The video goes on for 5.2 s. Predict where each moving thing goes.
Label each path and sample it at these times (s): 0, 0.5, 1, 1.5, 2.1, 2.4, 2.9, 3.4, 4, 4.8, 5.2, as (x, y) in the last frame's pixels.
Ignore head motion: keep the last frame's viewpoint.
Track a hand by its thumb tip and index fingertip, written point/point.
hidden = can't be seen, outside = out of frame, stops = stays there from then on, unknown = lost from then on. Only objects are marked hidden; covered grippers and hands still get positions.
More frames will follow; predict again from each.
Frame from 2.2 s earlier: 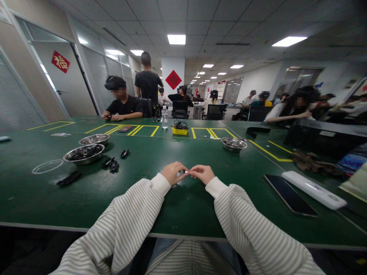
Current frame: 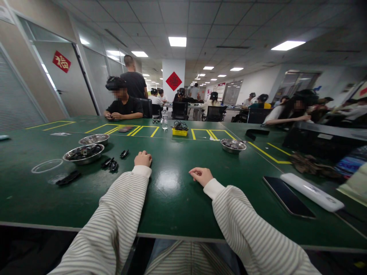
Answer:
small black and silver metal part: hidden hidden (147, 160) hidden hidden hidden (174, 165) (183, 173) (184, 174) (182, 175) (158, 158)
small orange-tipped dark part: hidden (160, 162) (184, 174) (189, 178) (189, 180) (189, 178) (190, 174) (189, 173) (188, 174) hidden hidden
left hand: (151, 160)/(150, 160) (160, 163)/(161, 163) (183, 177)/(185, 178) (155, 159)/(156, 154) (153, 161)/(153, 159) (152, 160)/(148, 161) (177, 168)/(178, 166) (185, 176)/(186, 173) (186, 177)/(185, 174) (185, 175)/(187, 173) (161, 160)/(161, 160)
right hand: (191, 174)/(189, 174) (190, 175)/(188, 175) (191, 175)/(188, 175) (188, 181)/(187, 179) (188, 182)/(188, 181) (188, 180)/(188, 178) stops

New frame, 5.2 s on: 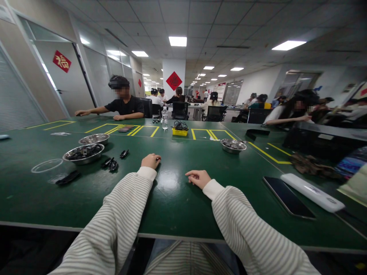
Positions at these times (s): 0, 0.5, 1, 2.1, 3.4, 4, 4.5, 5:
small black and silver metal part: (158, 158) hidden hidden (152, 162) hidden (170, 165) (182, 172) (184, 173)
left hand: (160, 160)/(161, 160) (157, 160)/(157, 160) (157, 160)/(157, 161) (188, 181)/(188, 177) (158, 163)/(162, 158) (171, 167)/(173, 163) (185, 175)/(187, 172) (186, 175)/(188, 172)

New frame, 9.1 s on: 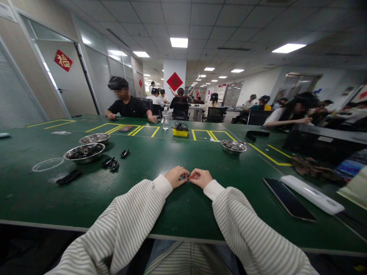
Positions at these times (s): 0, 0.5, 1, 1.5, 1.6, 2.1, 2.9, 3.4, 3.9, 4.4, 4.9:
small black and silver metal part: (185, 176) (185, 176) (185, 175) (186, 175) (186, 175) (185, 174) (179, 166) (150, 157) hidden hidden hidden
small orange-tipped dark part: (190, 178) (189, 177) (189, 177) (190, 176) (190, 176) (189, 174) (183, 167) (153, 156) hidden hidden hidden
left hand: (186, 180)/(189, 176) (186, 180)/(189, 175) (186, 179)/(189, 176) (186, 178)/(189, 175) (186, 178)/(189, 175) (187, 178)/(189, 174) (182, 170)/(183, 165) (153, 157)/(154, 154) (147, 159)/(148, 158) (142, 158)/(142, 157) (148, 159)/(147, 159)
right hand: (190, 180)/(191, 178) (189, 179)/(191, 177) (190, 177)/(190, 177) (190, 178)/(190, 177) (190, 178)/(190, 177) (190, 177)/(190, 175) (193, 175)/(189, 170) (193, 175)/(189, 172) (192, 176)/(188, 175) stops

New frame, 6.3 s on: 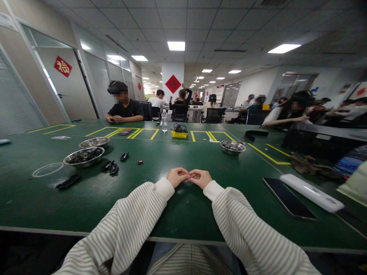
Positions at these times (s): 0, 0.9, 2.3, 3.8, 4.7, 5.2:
small black and silver metal part: (140, 163) (140, 163) (167, 165) (182, 175) (183, 179) hidden
left hand: (190, 177)/(188, 176) (164, 164)/(164, 161) (168, 166)/(168, 163) (185, 178)/(188, 174) (185, 181)/(188, 178) (186, 183)/(187, 183)

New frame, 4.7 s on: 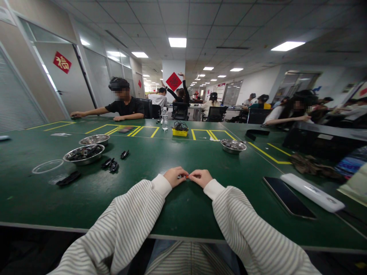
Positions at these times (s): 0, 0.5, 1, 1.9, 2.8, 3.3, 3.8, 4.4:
small black and silver metal part: (183, 177) hidden hidden hidden hidden (147, 160) stops
left hand: (186, 179)/(189, 176) (186, 181)/(188, 181) (184, 180)/(186, 180) (151, 160)/(152, 160) (158, 162)/(159, 161) (187, 179)/(190, 174) (172, 163)/(172, 158) (150, 160)/(150, 160)

